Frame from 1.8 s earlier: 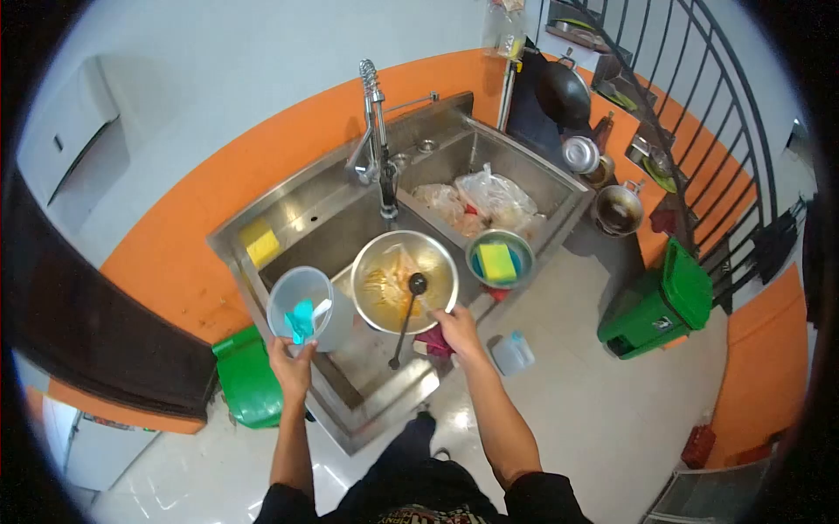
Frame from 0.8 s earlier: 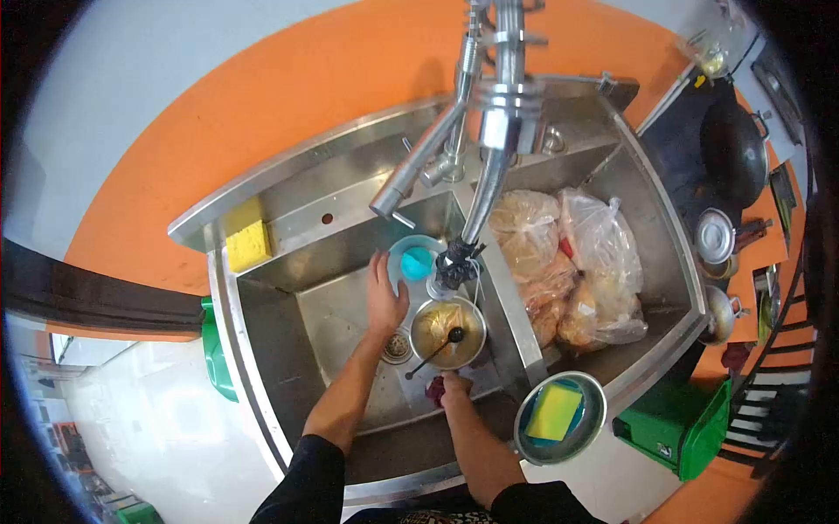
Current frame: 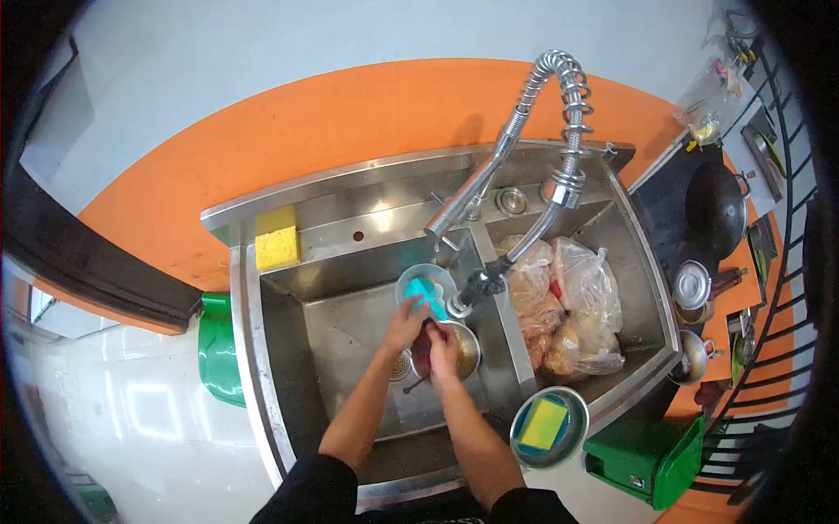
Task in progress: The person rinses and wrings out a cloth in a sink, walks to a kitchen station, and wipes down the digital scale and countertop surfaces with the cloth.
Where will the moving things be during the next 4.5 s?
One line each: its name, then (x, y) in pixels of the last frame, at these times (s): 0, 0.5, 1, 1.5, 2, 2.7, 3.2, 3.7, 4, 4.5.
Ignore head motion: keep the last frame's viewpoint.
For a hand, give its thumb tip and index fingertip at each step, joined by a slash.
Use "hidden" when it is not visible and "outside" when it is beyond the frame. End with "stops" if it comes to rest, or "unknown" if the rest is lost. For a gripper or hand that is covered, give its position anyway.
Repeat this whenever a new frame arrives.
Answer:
maroon cloth: (422, 350) (358, 383) (434, 277) (433, 271) (431, 265) (491, 270) (494, 297) (447, 299) (453, 258) (460, 261)
left hand: (426, 304)/(421, 296) (338, 369)/(347, 367) (442, 275)/(434, 272) (453, 224)/(450, 222) (415, 223)/(418, 223) (506, 256)/(505, 256) (511, 254)/(512, 242) (429, 268)/(431, 255) (456, 241)/(455, 241) (467, 242)/(458, 233)
right hand: (429, 327)/(429, 324) (430, 245)/(424, 240) (447, 269)/(456, 253) (464, 232)/(458, 226) (437, 244)/(439, 241) (482, 324)/(524, 308) (486, 286)/(497, 253) (452, 292)/(442, 275) (453, 256)/(447, 249) (460, 268)/(456, 273)

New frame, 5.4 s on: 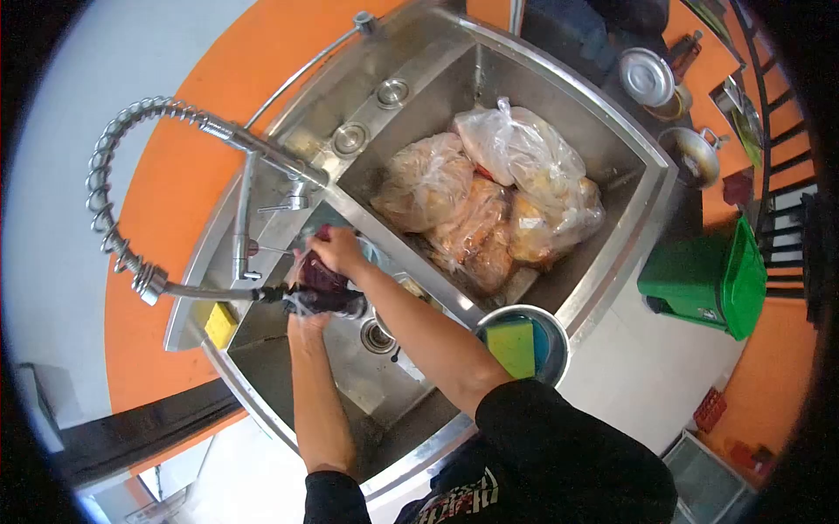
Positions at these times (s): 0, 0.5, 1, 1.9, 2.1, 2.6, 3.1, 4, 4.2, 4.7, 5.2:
maroon cloth: (319, 271) (313, 285) (325, 306) (375, 311) (362, 293) hidden hidden (301, 233) (299, 228) (311, 239) (303, 247)
left hand: (298, 256)/(318, 251) (292, 272)/(309, 263) (317, 281)/(325, 289) (370, 325)/(367, 326) (344, 313)/(342, 308) (290, 259)/(304, 258) (288, 244)/(303, 234) (296, 218)/(275, 202) (284, 226)/(300, 222) (279, 246)/(280, 241) (291, 272)/(289, 281)
right hand: (308, 233)/(315, 243) (304, 246)/(297, 256) (281, 251)/(289, 249) (354, 287)/(362, 291) (342, 275)/(347, 270) (311, 235)/(310, 233) (302, 219)/(301, 215) (299, 239)/(294, 237) (296, 246)/(282, 232) (321, 229)/(318, 222) (289, 230)/(289, 229)

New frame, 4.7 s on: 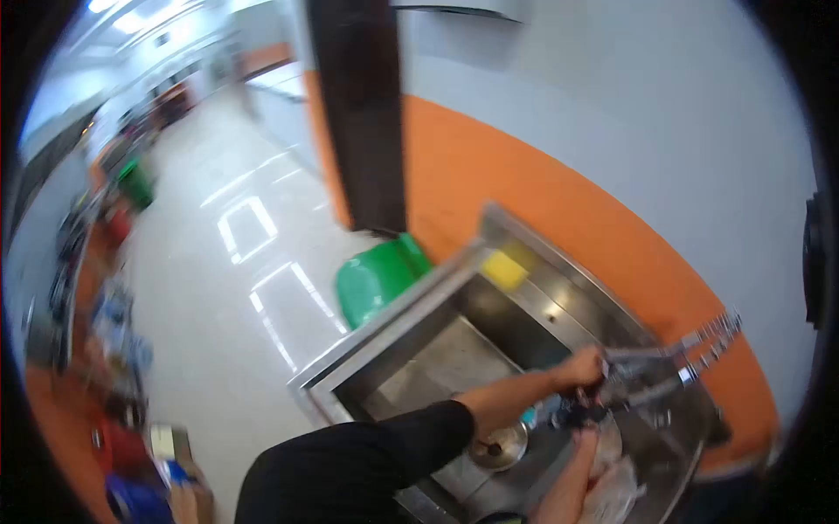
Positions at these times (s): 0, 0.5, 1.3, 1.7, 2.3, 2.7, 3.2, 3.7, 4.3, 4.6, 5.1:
maroon cloth: (593, 388) (581, 376) (594, 387) (578, 386) (577, 385) (569, 383) (571, 382) (572, 381) (336, 341) (199, 412) (190, 358)
left hand: (596, 368)/(597, 366) (563, 365)/(550, 358) (606, 369)/(611, 384) (582, 394)/(577, 403) (575, 394)/(566, 398) (580, 377)/(577, 384) (579, 377)/(574, 380) (568, 386)/(563, 379) (322, 335)/(330, 331) (192, 401)/(199, 406) (209, 442)/(210, 452)
right hand: (597, 394)/(596, 387) (596, 366)/(592, 361) (593, 368)/(592, 359) (593, 357)/(583, 370) (590, 349)/(584, 366) (580, 362)/(581, 353) (603, 348)/(593, 354) (593, 356)/(581, 361) (595, 371)/(587, 381) (593, 358)/(591, 354) (635, 386)/(619, 372)

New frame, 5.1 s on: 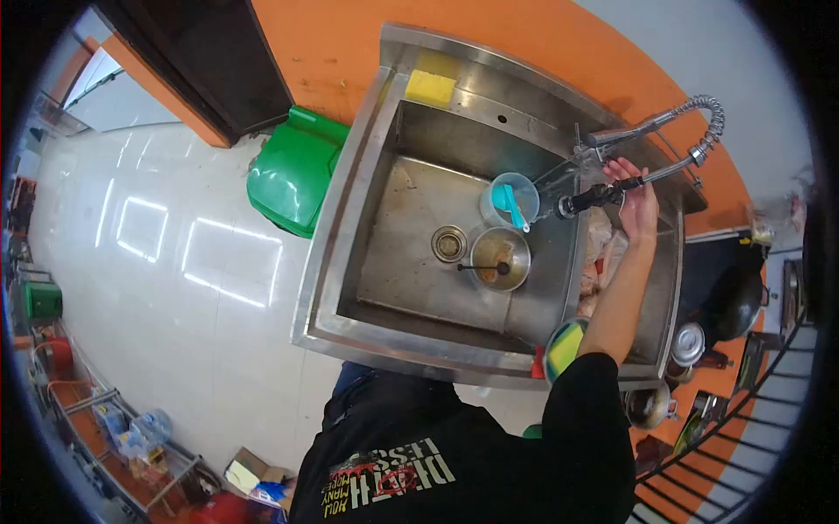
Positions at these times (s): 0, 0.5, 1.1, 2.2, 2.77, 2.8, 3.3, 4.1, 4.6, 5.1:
maroon cloth: (198, 401) (160, 363) (216, 395) (226, 382) (103, 221) (102, 217) (64, 247) (37, 210) (35, 206) (27, 209)
left hand: (279, 452)/(286, 458) (157, 369)/(173, 379) (207, 378)/(219, 395) (213, 374)/(222, 378) (97, 222)/(105, 222) (96, 220)/(104, 220) (65, 245)/(65, 246) (36, 217)/(36, 216) (33, 210)/(34, 208) (27, 210)/(28, 212)
right hand: (644, 170)/(621, 159) (629, 242)/(627, 241) (587, 199)/(591, 192) (218, 147)/(224, 131) (102, 218)/(104, 214) (101, 214)/(103, 211) (64, 225)/(65, 224) (37, 206)/(38, 206) (37, 200)/(37, 200) (26, 206)/(26, 206)

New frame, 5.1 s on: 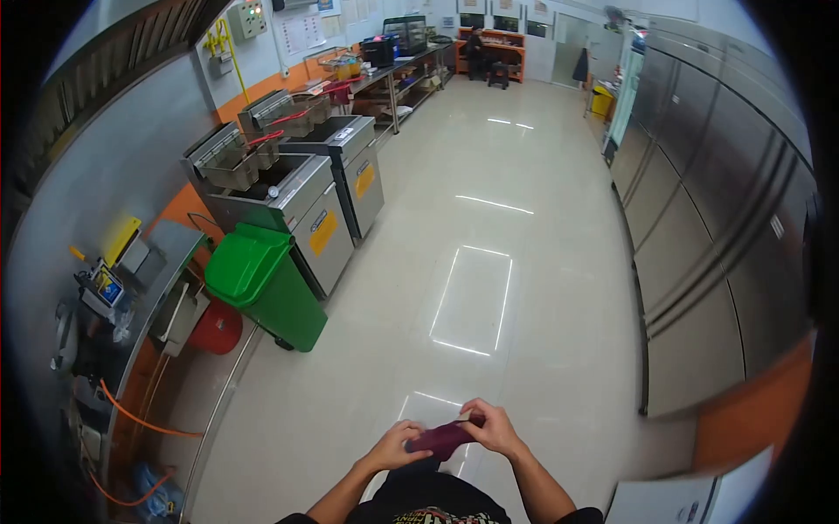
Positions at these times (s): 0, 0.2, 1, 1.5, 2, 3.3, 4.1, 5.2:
maroon cloth: (442, 439) (454, 319) (509, 131) (477, 107) (423, 78) (352, 84) stops
left hand: (431, 452)/(424, 441) (442, 324)/(436, 320) (492, 117)/(491, 116) (464, 85)/(464, 85) (422, 74)/(421, 76) (334, 73)/(331, 73) (324, 90)/(324, 92) (325, 60)/(327, 61)
right hand: (461, 424)/(464, 413) (477, 295)/(476, 288) (505, 132)/(511, 128) (475, 110)/(476, 113) (427, 71)/(422, 74) (349, 81)/(345, 81) (350, 79)/(348, 79) (336, 73)/(335, 72)

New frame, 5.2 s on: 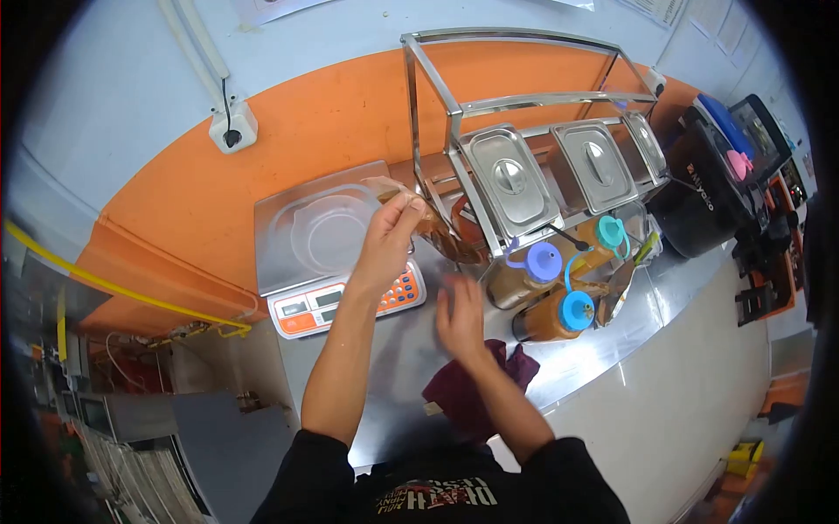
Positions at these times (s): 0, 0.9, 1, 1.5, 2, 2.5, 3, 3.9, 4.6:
bag of dark brown sauce: (433, 225) (303, 422) (302, 422) (293, 442) (358, 415) (363, 409) (496, 363) (438, 108) (416, 117)
bag of orange sauce: (467, 220) (449, 200) (439, 208) (422, 254) (386, 438) (389, 441) (638, 395) (459, 66) (439, 74)
left hand: (414, 199)/(423, 216) (246, 415)/(266, 396) (246, 416)/(267, 395) (249, 446)/(263, 416) (369, 431)/(367, 430) (378, 423)/(368, 424) (492, 287)/(494, 205) (399, 86)/(403, 110) (397, 87)/(404, 103)
right hand: (442, 297)/(450, 278) (461, 220)/(463, 212) (459, 224)/(458, 218) (449, 175)/(445, 179) (384, 379)/(390, 374) (387, 386)/(391, 370) (585, 352)/(514, 272) (466, 61)/(456, 64) (460, 88)/(451, 88)

